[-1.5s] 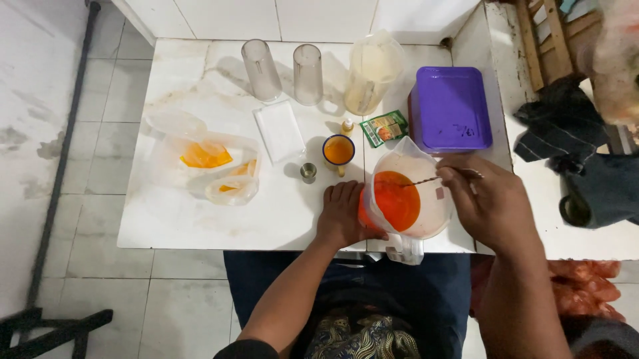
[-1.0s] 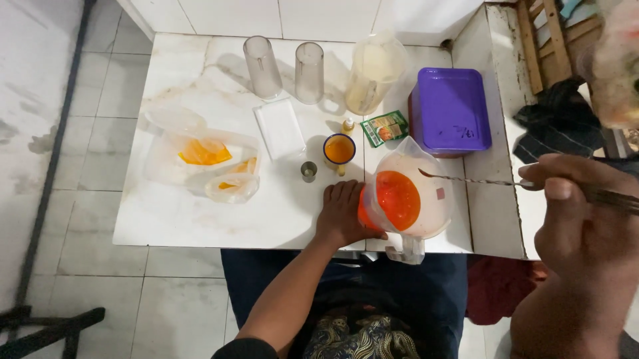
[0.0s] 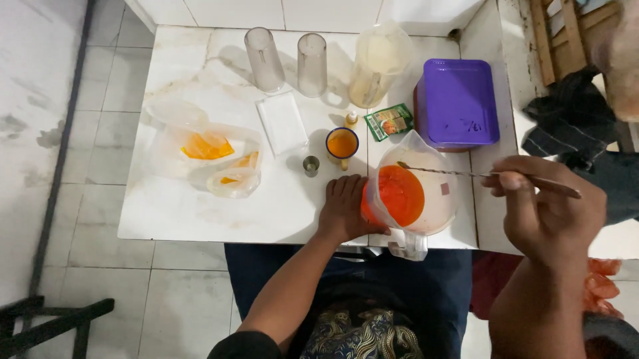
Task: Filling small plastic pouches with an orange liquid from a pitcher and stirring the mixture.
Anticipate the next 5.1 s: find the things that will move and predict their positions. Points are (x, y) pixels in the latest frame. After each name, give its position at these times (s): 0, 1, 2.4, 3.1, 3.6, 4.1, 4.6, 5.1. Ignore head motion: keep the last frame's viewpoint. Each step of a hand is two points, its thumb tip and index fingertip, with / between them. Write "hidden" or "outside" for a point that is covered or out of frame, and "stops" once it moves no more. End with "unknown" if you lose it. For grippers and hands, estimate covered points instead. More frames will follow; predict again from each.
long twisted metal bar spoon: (484, 175) (430, 183) (426, 189) (420, 194) (419, 194) (421, 195) (424, 195) (434, 190)
right hand: (513, 167)/(501, 166) (429, 172)/(429, 174) (428, 176)/(429, 182) (423, 178)/(415, 198) (423, 173)/(415, 198) (427, 175)/(418, 191) (425, 178)/(418, 192) (441, 176)/(437, 184)

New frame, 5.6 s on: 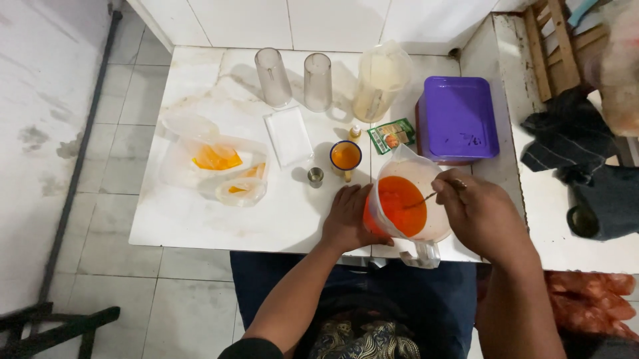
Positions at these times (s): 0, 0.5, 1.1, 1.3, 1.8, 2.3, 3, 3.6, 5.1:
long twisted metal bar spoon: (434, 193) (487, 185) (486, 194) (490, 193) (429, 185) (443, 194) (449, 191) (427, 203) (412, 194)
right hand: (438, 186)/(438, 190) (538, 175)/(514, 183) (529, 190)/(507, 187) (534, 192)/(516, 188) (431, 175)/(428, 177) (452, 189)/(450, 186) (464, 183)/(459, 184) (432, 182)/(433, 193) (417, 178)/(411, 190)

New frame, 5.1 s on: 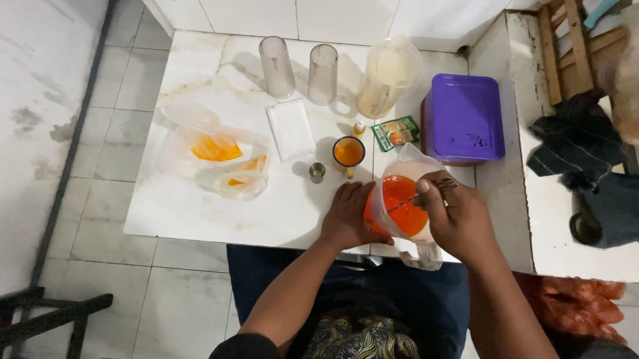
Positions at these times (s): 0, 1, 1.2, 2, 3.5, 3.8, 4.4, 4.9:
long twisted metal bar spoon: (417, 196) (434, 197) (424, 205) (445, 199) (456, 198) (436, 199) (440, 201) (445, 202)
right hand: (424, 180)/(417, 192) (443, 179)/(440, 187) (431, 188)/(421, 200) (451, 184)/(444, 191) (463, 189)/(461, 189) (451, 187)/(439, 195) (445, 186)/(432, 201) (456, 189)/(448, 199)

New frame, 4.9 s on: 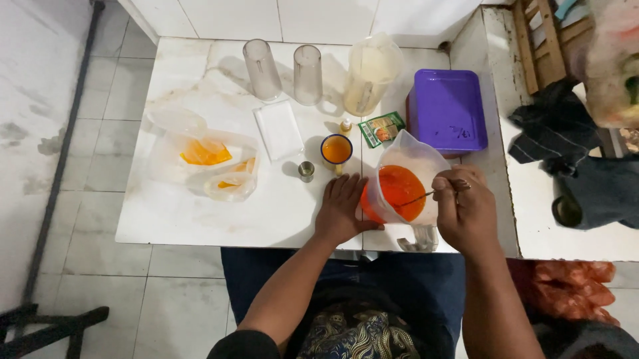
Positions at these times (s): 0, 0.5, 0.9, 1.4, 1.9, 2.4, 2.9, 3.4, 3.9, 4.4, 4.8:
long twisted metal bar spoon: (431, 192) (425, 194) (431, 215) (414, 211) (417, 206) (422, 204) (418, 201) (415, 196) (424, 200) (421, 200) (417, 197)
left hand: (381, 226)/(366, 178) (385, 232)/(363, 182) (384, 240)/(363, 182) (387, 246)/(364, 178) (384, 238)/(364, 184) (385, 239)/(364, 184) (386, 240)/(364, 184) (387, 239)/(364, 184) (385, 232)/(360, 180) stops
right hand: (441, 179)/(435, 189) (451, 179)/(432, 193) (440, 199)/(437, 215) (415, 199)/(413, 215) (418, 191)/(412, 207) (429, 190)/(421, 209) (430, 186)/(421, 202) (422, 181)/(412, 194) (423, 179)/(420, 185) (420, 188)/(420, 197) (422, 184)/(416, 190)

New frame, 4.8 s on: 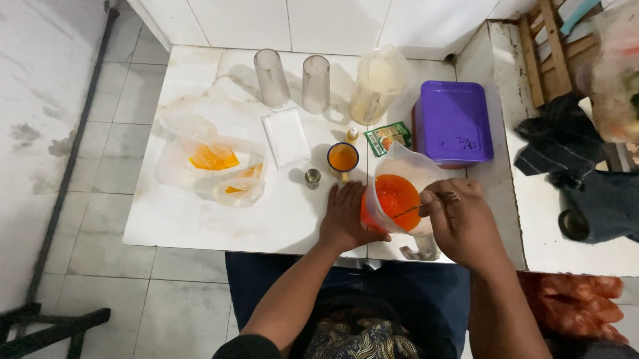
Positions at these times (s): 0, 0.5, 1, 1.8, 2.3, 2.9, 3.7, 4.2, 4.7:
long twisted metal bar spoon: (421, 205) (418, 192) (424, 189) (429, 214) (433, 204) (421, 195) (420, 199) stops
right hand: (426, 192)/(420, 198) (429, 185)/(425, 196) (433, 182)/(431, 194) (429, 202)/(432, 211) (437, 191)/(436, 205) (433, 184)/(428, 199) (426, 191)/(426, 201) (431, 189)/(427, 202) (426, 192)/(422, 201)

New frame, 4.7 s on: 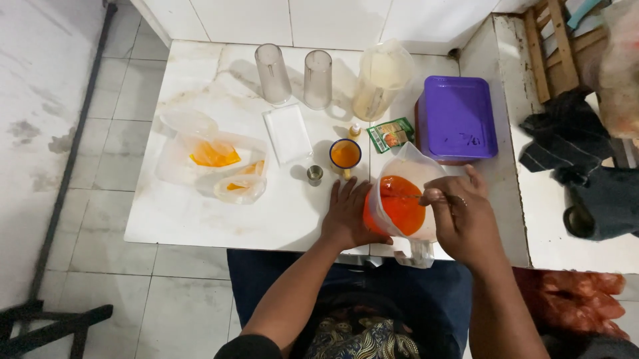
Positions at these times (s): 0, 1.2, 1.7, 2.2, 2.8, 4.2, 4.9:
clear plastic pitcher of orange liquid: (406, 200) (407, 200) (407, 193) (411, 190) stops
long twisted metal bar spoon: (424, 197) (436, 206) (440, 207) (445, 198) (453, 197) stops
small yellow mug with blue rim: (345, 155) (345, 155) (345, 155) (345, 155) (345, 155) (337, 149) (331, 155)
left hand: (393, 242)/(371, 186) (394, 241)/(372, 186) (385, 234)/(366, 180) (390, 232)/(368, 183) (382, 231)/(361, 194) (321, 180)/(309, 187) (322, 182)/(311, 177)
right hand: (431, 188)/(426, 197) (437, 190)/(437, 206) (449, 195)/(444, 213) (471, 193)/(469, 173) (498, 258)/(511, 243) (340, 166)/(334, 172) (340, 171)/(338, 173)

